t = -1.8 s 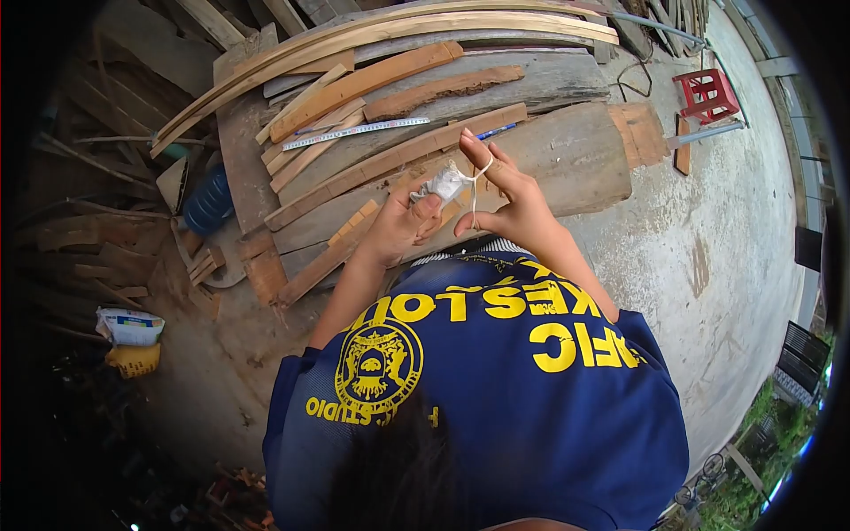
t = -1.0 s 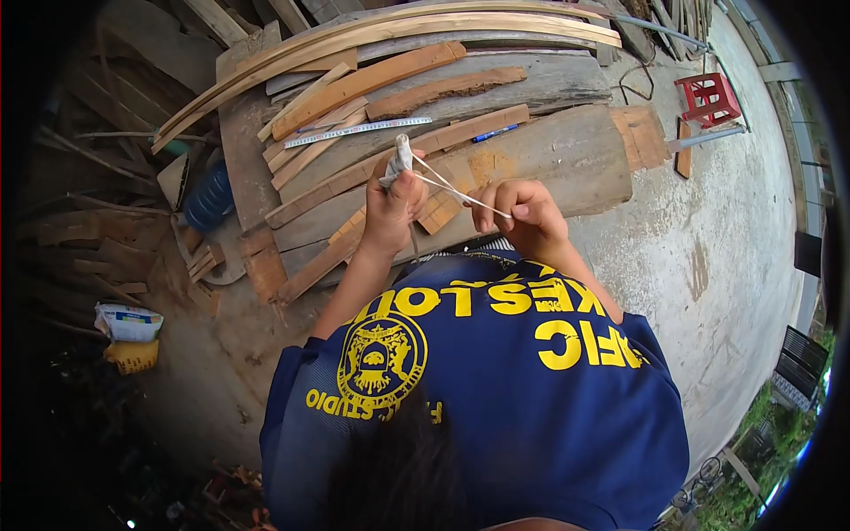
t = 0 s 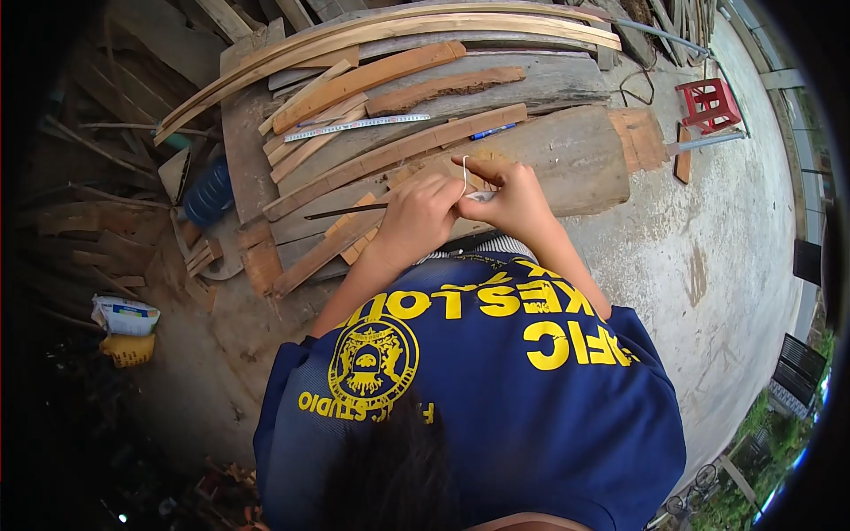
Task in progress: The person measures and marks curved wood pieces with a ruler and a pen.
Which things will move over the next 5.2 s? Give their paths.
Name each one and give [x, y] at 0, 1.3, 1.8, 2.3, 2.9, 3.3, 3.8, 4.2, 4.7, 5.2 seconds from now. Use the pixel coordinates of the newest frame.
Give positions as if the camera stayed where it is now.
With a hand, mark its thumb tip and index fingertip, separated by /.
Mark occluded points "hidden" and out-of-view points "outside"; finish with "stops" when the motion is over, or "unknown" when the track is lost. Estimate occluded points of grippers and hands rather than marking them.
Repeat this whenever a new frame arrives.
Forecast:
hacksaw blade with white wrapped handle: [392, 206] [446, 180] [451, 175] [480, 188] [490, 199] [464, 183] [460, 167] [442, 170] [478, 181] [477, 217]
left hand: [458, 207]/[458, 194] [455, 137]/[453, 127] [466, 141]/[468, 148] [494, 180]/[490, 174] [499, 210]/[491, 199] [476, 184]/[462, 175] [455, 159]/[462, 165] [440, 138]/[458, 147] [473, 183]/[490, 189] [493, 227]/[493, 204]
right hand: [463, 199]/[467, 165] [461, 150]/[473, 109] [470, 133]/[475, 102] [499, 161]/[508, 152] [504, 168]/[492, 173] [471, 165]/[457, 165] [483, 147]/[457, 142] [461, 131]/[462, 97] [504, 167]/[498, 146] [488, 236]/[486, 192]

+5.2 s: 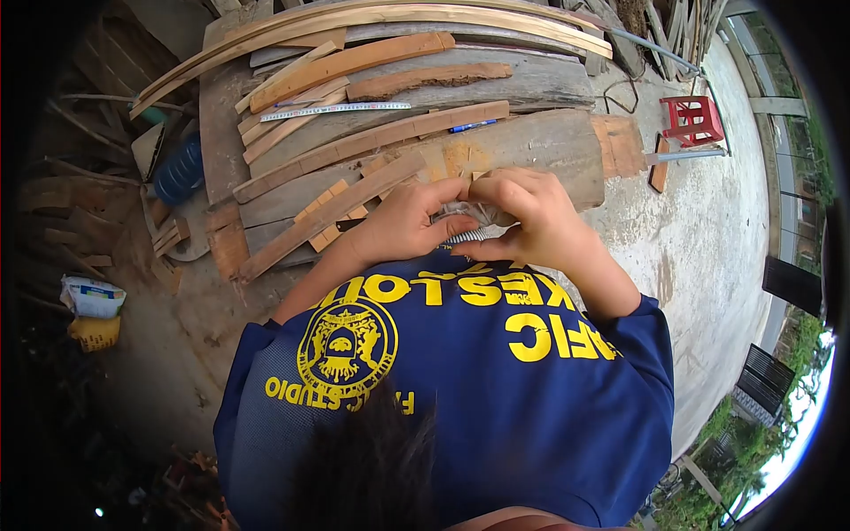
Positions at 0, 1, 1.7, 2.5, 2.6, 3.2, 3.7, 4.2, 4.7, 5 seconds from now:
hacksaw blade with white wrapped handle: [458, 215] [408, 171] [398, 204] [445, 219] [443, 238] [443, 191] [442, 183] [432, 169] [456, 199] [455, 192]
left hand: [473, 226]/[474, 202] [421, 171]/[421, 151] [403, 163]/[424, 148] [449, 200]/[440, 152] [445, 208]/[438, 154] [356, 171]/[351, 173] [357, 177]/[353, 185] stops
right hand: [467, 236]/[471, 191] [445, 180]/[466, 162] [399, 230]/[396, 189] [472, 224]/[472, 204] [467, 240]/[462, 228] [462, 227]/[472, 228] [458, 217]/[467, 219] [447, 202]/[455, 206] [475, 235]/[482, 238] [470, 223]/[476, 224]

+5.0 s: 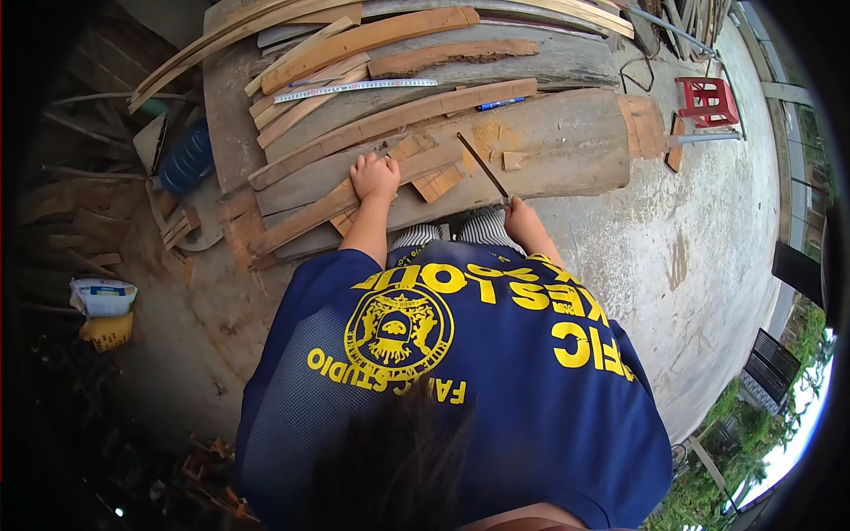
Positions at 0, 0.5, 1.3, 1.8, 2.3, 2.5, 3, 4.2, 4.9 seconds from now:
hacksaw blade with white wrapped handle: [489, 173] [525, 141] [511, 183] [509, 174] [508, 177] [502, 169] [498, 158] [498, 184] [498, 184]
long curved wood strip with pen marks: [388, 119] [388, 119] [387, 121] [375, 130] [354, 138] [366, 147] [380, 153] [388, 173] [390, 173]
left hand: [388, 158]/[382, 169] [382, 151]/[380, 151] [332, 141]/[337, 132] [319, 163]/[323, 152] [289, 146]/[284, 157] [301, 159]/[295, 171] [345, 195]/[319, 177] [339, 217]/[319, 187] [254, 231]/[242, 235]
right hand: [505, 205]/[511, 206] [513, 192]/[519, 194] [520, 220]/[530, 219] [520, 211]/[527, 209] [518, 215]/[527, 211] [513, 213]/[522, 202] [501, 197]/[512, 188] [458, 164]/[450, 140] [462, 168]/[453, 148]

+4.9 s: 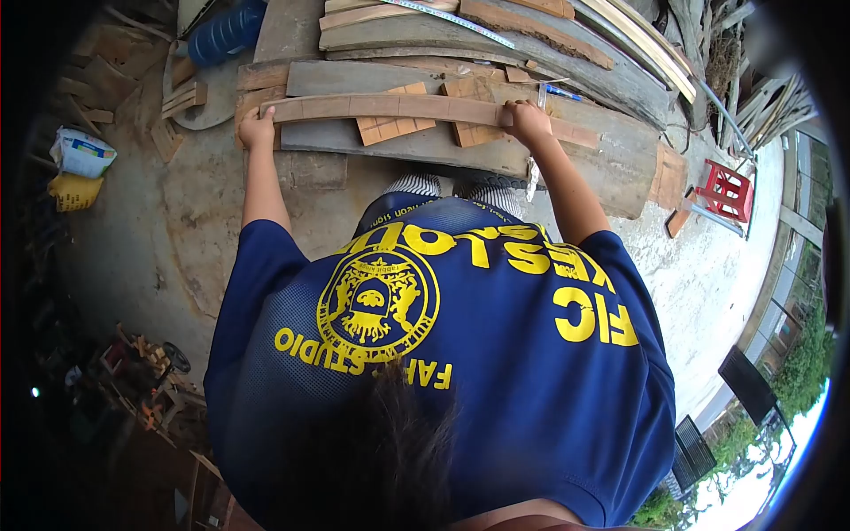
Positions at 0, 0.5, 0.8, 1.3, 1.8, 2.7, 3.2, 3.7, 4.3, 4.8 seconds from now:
long curved wood strip with pen marks: [432, 108] [418, 106] [426, 106] [432, 109] [423, 107] [497, 114] [499, 133] [520, 133] [492, 134] [489, 131]
shorter brown wood strip: hidden hidden hidden hidden hidden [448, 115] [452, 131] [477, 120] [454, 128] [440, 127]
left hand: [272, 107]/[256, 108] [264, 115]/[256, 114] [262, 115]/[257, 114] [263, 112]/[258, 114] [260, 117]/[257, 117] [273, 130]/[272, 116] [281, 126]/[294, 105] [305, 95]/[315, 83] [282, 116]/[295, 117] [253, 133]/[270, 141]
right hand: [508, 129]/[507, 108] [503, 128]/[504, 108] [500, 131]/[510, 100] [530, 120]/[526, 123] [520, 116]/[519, 115] [621, 143]/[617, 136] [605, 155]/[608, 158] [631, 184]/[635, 183] [586, 153]/[598, 145] [598, 134]/[587, 131]

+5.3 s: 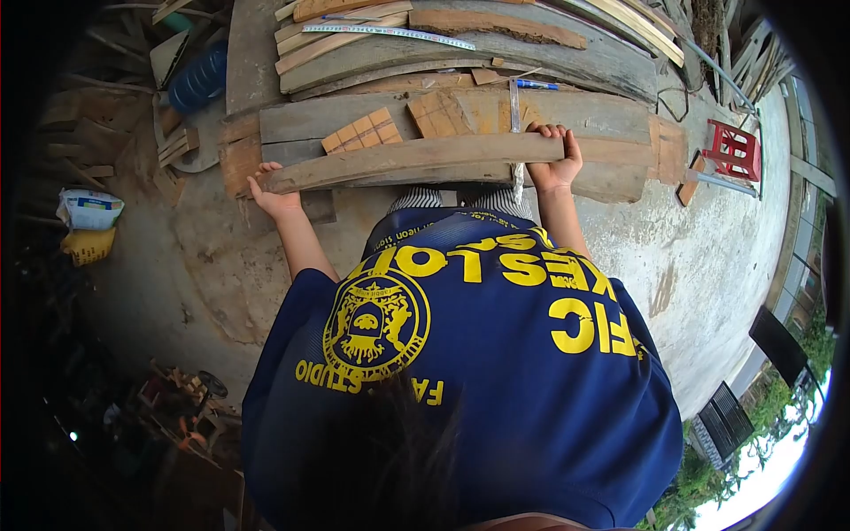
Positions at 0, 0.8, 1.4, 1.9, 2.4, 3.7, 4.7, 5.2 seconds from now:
hacksaw blade with white wrapped handle: [515, 130] [515, 130] [527, 139] [574, 157] [517, 134] [532, 111] [555, 149] [539, 165]
long curved wood strip with pen marks: [452, 150] [428, 144] [431, 139] [402, 135] [425, 123] [421, 122] [412, 131] [398, 137]
shorter brown wood strip: [402, 155] [390, 155] [391, 151] [383, 137] [381, 126] [376, 118] [378, 122] [379, 124]
left hand: [245, 178]/[259, 175] [244, 198]/[253, 199] [250, 202]/[260, 200] [255, 192]/[262, 191] [251, 177]/[259, 181] [260, 180]/[263, 178] [357, 120]/[353, 118] [358, 121]/[356, 122]
right hand: [570, 132]/[563, 134] [507, 133]/[497, 137] [523, 188]/[530, 181] [564, 215]/[573, 209] [520, 177]/[528, 174] [519, 164]/[528, 159] [537, 157]/[536, 150] [410, 21]/[406, 20]

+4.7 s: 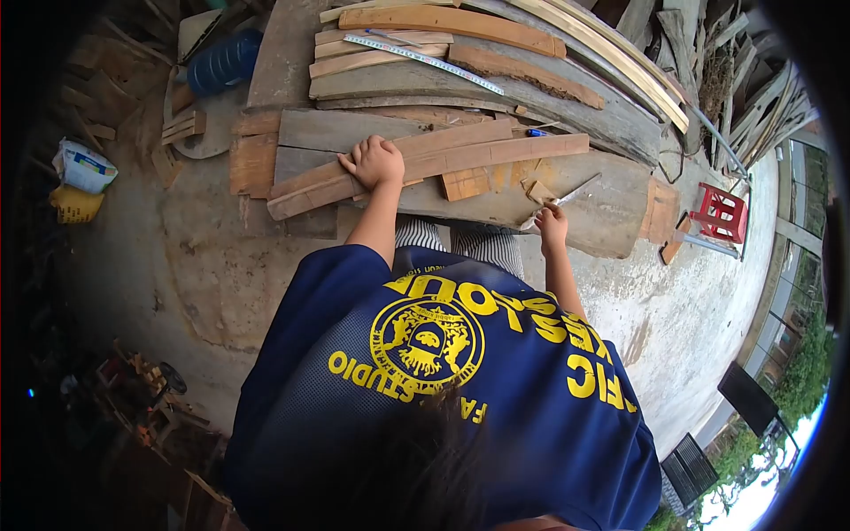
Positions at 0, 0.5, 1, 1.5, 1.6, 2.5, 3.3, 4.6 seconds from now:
hacksaw blade with white wrapped handle: [560, 202] [543, 215] stops
long curved wood strip with pen marks: [432, 163] [419, 167] [408, 164] [404, 165] [406, 166] [403, 163] [404, 161] [431, 161]
shorter brown wood strip: [401, 149] [402, 150] [387, 155] [376, 158] [376, 159] [377, 156] [379, 155] [399, 150]
light blue ballpoint pen: [386, 38] [386, 38] [388, 39] [392, 64] [379, 64] [396, 100] [406, 104] [487, 131]
right hand: [543, 207]/[542, 200] [453, 56]/[449, 53] [406, 47]/[408, 43] [405, 43]/[411, 74] [396, 37]/[401, 67] [388, 111]/[389, 115] [397, 120]/[405, 117] [480, 118]/[489, 124]

